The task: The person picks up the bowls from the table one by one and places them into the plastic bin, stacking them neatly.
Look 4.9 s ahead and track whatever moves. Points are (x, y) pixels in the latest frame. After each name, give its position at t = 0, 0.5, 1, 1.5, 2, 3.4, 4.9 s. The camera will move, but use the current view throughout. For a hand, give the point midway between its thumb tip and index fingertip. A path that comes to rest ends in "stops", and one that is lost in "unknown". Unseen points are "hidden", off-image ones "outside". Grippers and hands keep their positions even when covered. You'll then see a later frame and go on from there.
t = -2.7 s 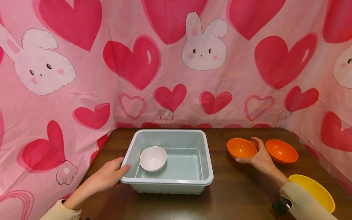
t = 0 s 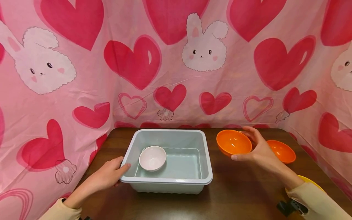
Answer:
orange plastic bowl: (234, 143) (230, 142) (227, 140) (221, 139) (216, 137) (200, 134) (177, 124)
right hand: (240, 140) (236, 139) (231, 138) (226, 135) (221, 134) (203, 130) (179, 121)

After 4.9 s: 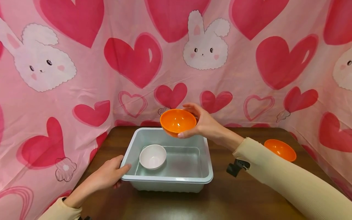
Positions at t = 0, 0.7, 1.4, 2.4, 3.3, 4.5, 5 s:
orange plastic bowl: (178, 123) (164, 126) (156, 131) (152, 138) (151, 145) (151, 151) (150, 152)
right hand: (180, 119) (165, 123) (157, 128) (154, 136) (152, 143) (153, 152) (153, 153)

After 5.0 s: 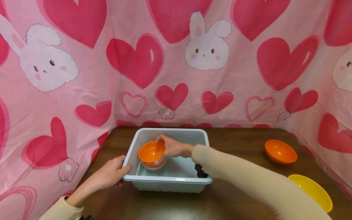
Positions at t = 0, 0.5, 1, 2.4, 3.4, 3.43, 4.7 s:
right hand: (155, 153) (155, 155) (155, 155) (155, 159) stops

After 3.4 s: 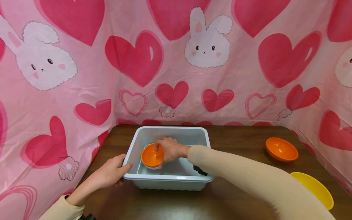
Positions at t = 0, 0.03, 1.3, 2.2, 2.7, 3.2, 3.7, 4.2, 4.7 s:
right hand: (157, 161) (157, 161) (156, 158) (156, 155) (155, 152) (162, 155) (173, 159) (187, 161) (201, 166)

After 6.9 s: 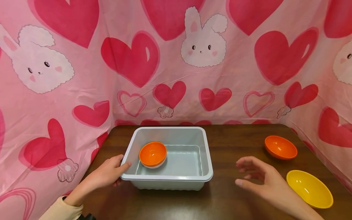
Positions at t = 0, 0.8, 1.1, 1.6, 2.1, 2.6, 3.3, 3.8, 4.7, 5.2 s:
yellow plastic bowl: (310, 189) (310, 189) (310, 189) (310, 189) (310, 189) (310, 189) (308, 187) (303, 185) (302, 185) (300, 185)
right hand: (239, 174) (256, 179) (268, 180) (288, 179) (303, 179) (316, 189) (315, 188) (307, 184) (311, 181) (309, 181)

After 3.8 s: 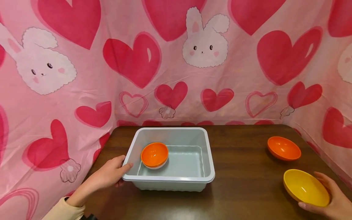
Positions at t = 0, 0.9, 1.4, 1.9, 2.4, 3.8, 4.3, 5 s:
yellow plastic bowl: (306, 189) (305, 188) (303, 188) (305, 188) (304, 186) (296, 178) (290, 175) (272, 169)
right hand: (311, 186) (315, 183) (313, 183) (314, 184) (315, 183) (306, 174) (301, 173) (282, 166)

